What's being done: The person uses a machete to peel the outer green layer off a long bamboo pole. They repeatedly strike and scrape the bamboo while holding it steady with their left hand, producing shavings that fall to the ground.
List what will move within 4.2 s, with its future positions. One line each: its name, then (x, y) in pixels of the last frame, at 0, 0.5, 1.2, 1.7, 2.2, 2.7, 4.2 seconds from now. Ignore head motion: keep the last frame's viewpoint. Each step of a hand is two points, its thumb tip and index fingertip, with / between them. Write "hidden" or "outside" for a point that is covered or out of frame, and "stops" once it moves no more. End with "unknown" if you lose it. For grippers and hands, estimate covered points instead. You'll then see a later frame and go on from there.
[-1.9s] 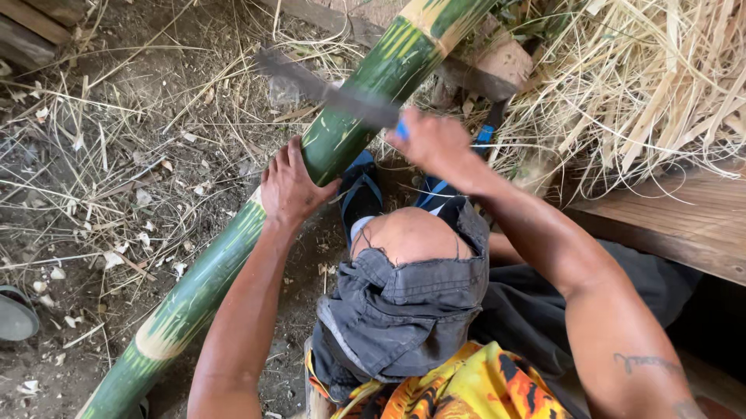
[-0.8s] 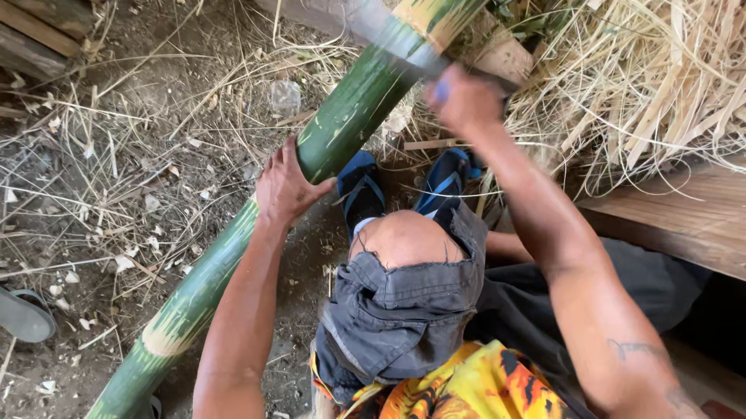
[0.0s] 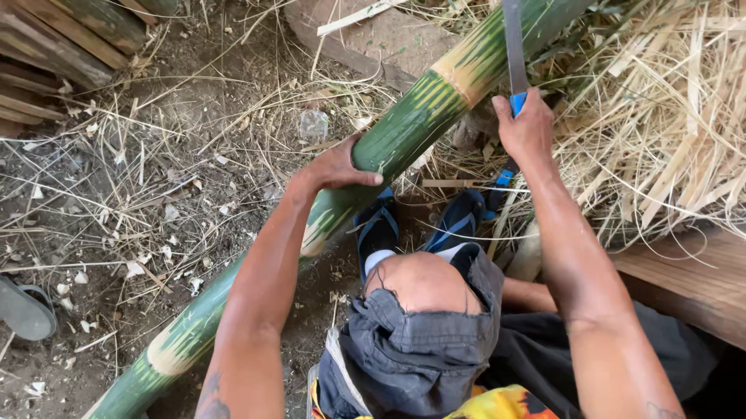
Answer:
machete with blue handle: (515, 58) (502, 35) (384, 88) (377, 104) (341, 112) (448, 87) (437, 80)
long green bamboo pole: (336, 200) (348, 199) (309, 193) (299, 214) (304, 206) (317, 200) (322, 201)
left hand: (379, 184)/(360, 134) (388, 125)/(387, 148) (284, 179)/(279, 183) (373, 283)/(381, 273) (265, 258)/(294, 242) (343, 221)/(310, 161) (345, 215)/(311, 166)
right hand: (491, 101)/(518, 104) (479, 81)/(514, 82) (409, 140)/(442, 121) (402, 149)/(419, 91) (379, 155)/(394, 94) (453, 137)/(472, 122) (462, 135)/(472, 125)

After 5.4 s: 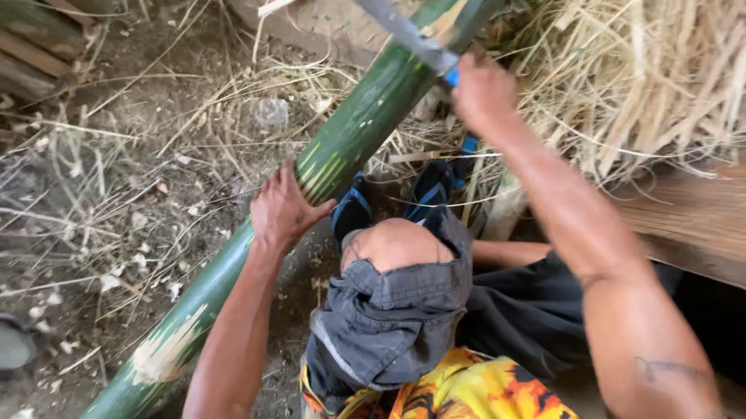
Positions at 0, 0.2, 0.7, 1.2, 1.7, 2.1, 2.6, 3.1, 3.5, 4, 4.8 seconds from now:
machete with blue handle: (417, 42) (357, 118) (406, 44) (388, 72) (506, 33) (480, 44) (336, 144) (457, 45) (468, 44) (385, 108) (361, 85)
long green bamboo pole: (305, 189) (304, 187) (322, 158) (339, 126) (340, 126) (305, 179) (301, 204) (297, 210) (300, 207) stops
left hand: (333, 205)/(285, 157) (331, 206)/(284, 159) (390, 137)/(339, 80) (390, 121)/(343, 65) (391, 128)/(346, 67) (323, 202)/(288, 149) (339, 214)/(294, 160) (341, 213)/(298, 161) (341, 213)/(299, 160) (338, 210)/(295, 157) (336, 210)/(295, 158)
right hand: (454, 89)/(462, 77) (447, 109)/(450, 105) (434, 100)/(463, 89) (442, 101)/(468, 88) (497, 78)/(514, 76) (475, 89)/(497, 82) (409, 143)/(420, 133) (457, 80)/(471, 62) (481, 77)/(496, 60) (437, 117)/(444, 110) (432, 116)/(438, 105)

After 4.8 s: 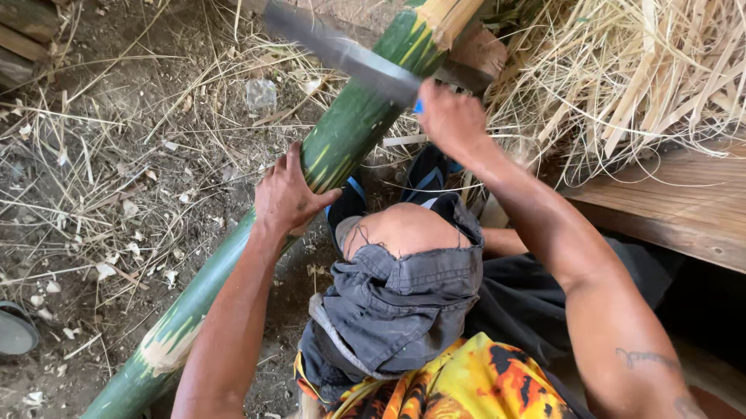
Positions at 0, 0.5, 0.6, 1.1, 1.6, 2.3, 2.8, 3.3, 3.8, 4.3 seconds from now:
machete with blue handle: (361, 64) (528, 18) (539, 24) (454, 28) (419, 29) (386, 58) (332, 113) (379, 78) (335, 118) (492, 24)
left hand: (338, 196)/(294, 142) (340, 199)/(297, 144) (339, 202)/(300, 143) (331, 194)/(285, 135) (339, 188)/(291, 135) (339, 188)/(295, 133) (336, 185)/(287, 132) (335, 187)/(290, 137) (331, 185)/(288, 130) (331, 185)/(286, 129)
right hand: (435, 97)/(442, 86) (510, 60)/(527, 51) (520, 68)/(538, 58) (460, 79)/(481, 63) (434, 84)/(442, 71) (467, 76)/(474, 57) (417, 113)/(419, 107) (443, 80)/(447, 81) (415, 96)/(420, 97) (490, 60)/(498, 49)

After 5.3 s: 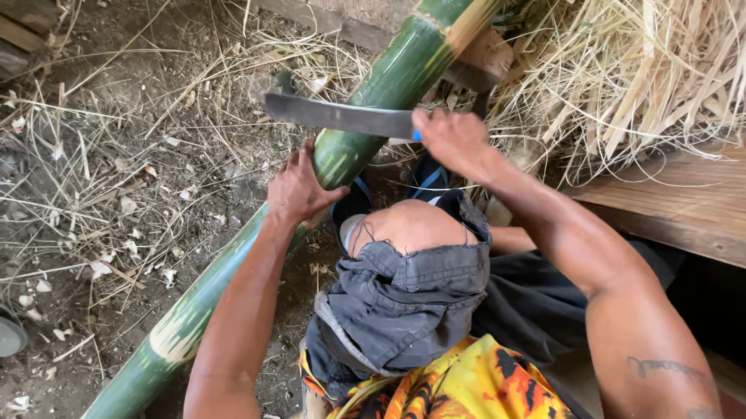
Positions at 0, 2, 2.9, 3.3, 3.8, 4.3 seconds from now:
machete with blue handle: (359, 120) (559, 14) (341, 139) (355, 128) (357, 107) (410, 75)
left hand: (346, 193)/(306, 137) (349, 198)/(308, 143) (337, 196)/(292, 145) stops
right hand: (438, 116)/(444, 112) (576, 16)/(557, 43) (418, 144)/(418, 133) (431, 134)/(430, 124) (433, 130)/(431, 116) (466, 108)/(465, 92)

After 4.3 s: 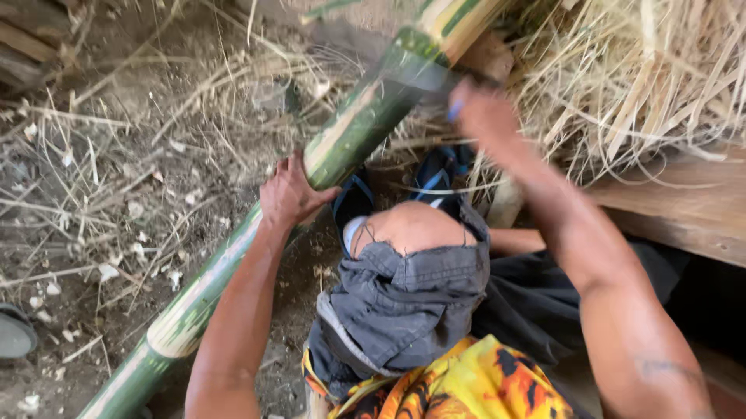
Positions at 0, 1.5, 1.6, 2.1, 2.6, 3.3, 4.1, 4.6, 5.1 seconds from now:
machete with blue handle: (410, 74) (424, 43) (413, 41) (382, 29) (329, 98) outside (495, 12) (416, 30) (485, 8)
long green bamboo pole: (298, 191) (309, 187) (313, 187) (296, 171) (290, 175) (284, 177) (285, 176) (286, 168) (288, 166)
left hand: (338, 199)/(293, 147) (300, 145)/(302, 160) (303, 150)/(305, 167) (326, 184)/(274, 139) (328, 185)/(278, 131) (327, 180)/(280, 131) (323, 180)/(280, 132) stops
right hand: (467, 106)/(466, 90) (411, 106)/(442, 101) (400, 107)/(434, 97) (398, 99)/(426, 73) (388, 128)/(403, 116) (480, 40)/(495, 26) (497, 50)/(506, 43) (439, 74)/(450, 62) (480, 43)/(495, 28)

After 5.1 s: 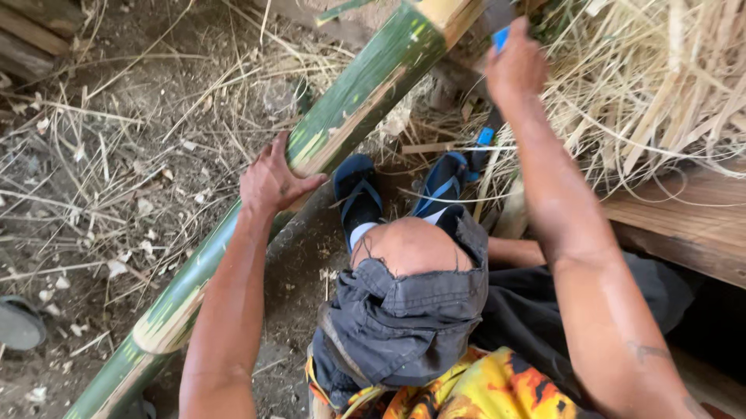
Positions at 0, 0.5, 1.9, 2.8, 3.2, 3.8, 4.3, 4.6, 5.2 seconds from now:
machete with blue handle: (499, 16) (391, 57) (449, 45) (356, 132) (414, 65) (435, 53) (435, 57) (482, 52) (416, 53)
long green bamboo pole: (294, 170) (294, 170) (300, 194) (310, 184) (309, 183) (312, 182) (308, 180) (310, 185) (306, 188)
left hand: (323, 184)/(281, 136) (321, 180)/(281, 133) (337, 192)/(299, 144) (336, 188)/(299, 140) (334, 189)/(299, 142) (333, 189)/(298, 143) (330, 187)/(292, 141) (335, 195)/(298, 141) (333, 209)/(289, 149)
right hand: (492, 51)/(508, 37) (452, 102)/(463, 86) (472, 96)/(482, 83) (433, 135)/(433, 132) (465, 106)/(468, 105) (460, 105)/(471, 95) (477, 114)/(491, 101) (489, 115)/(504, 110) (444, 117)/(464, 98)

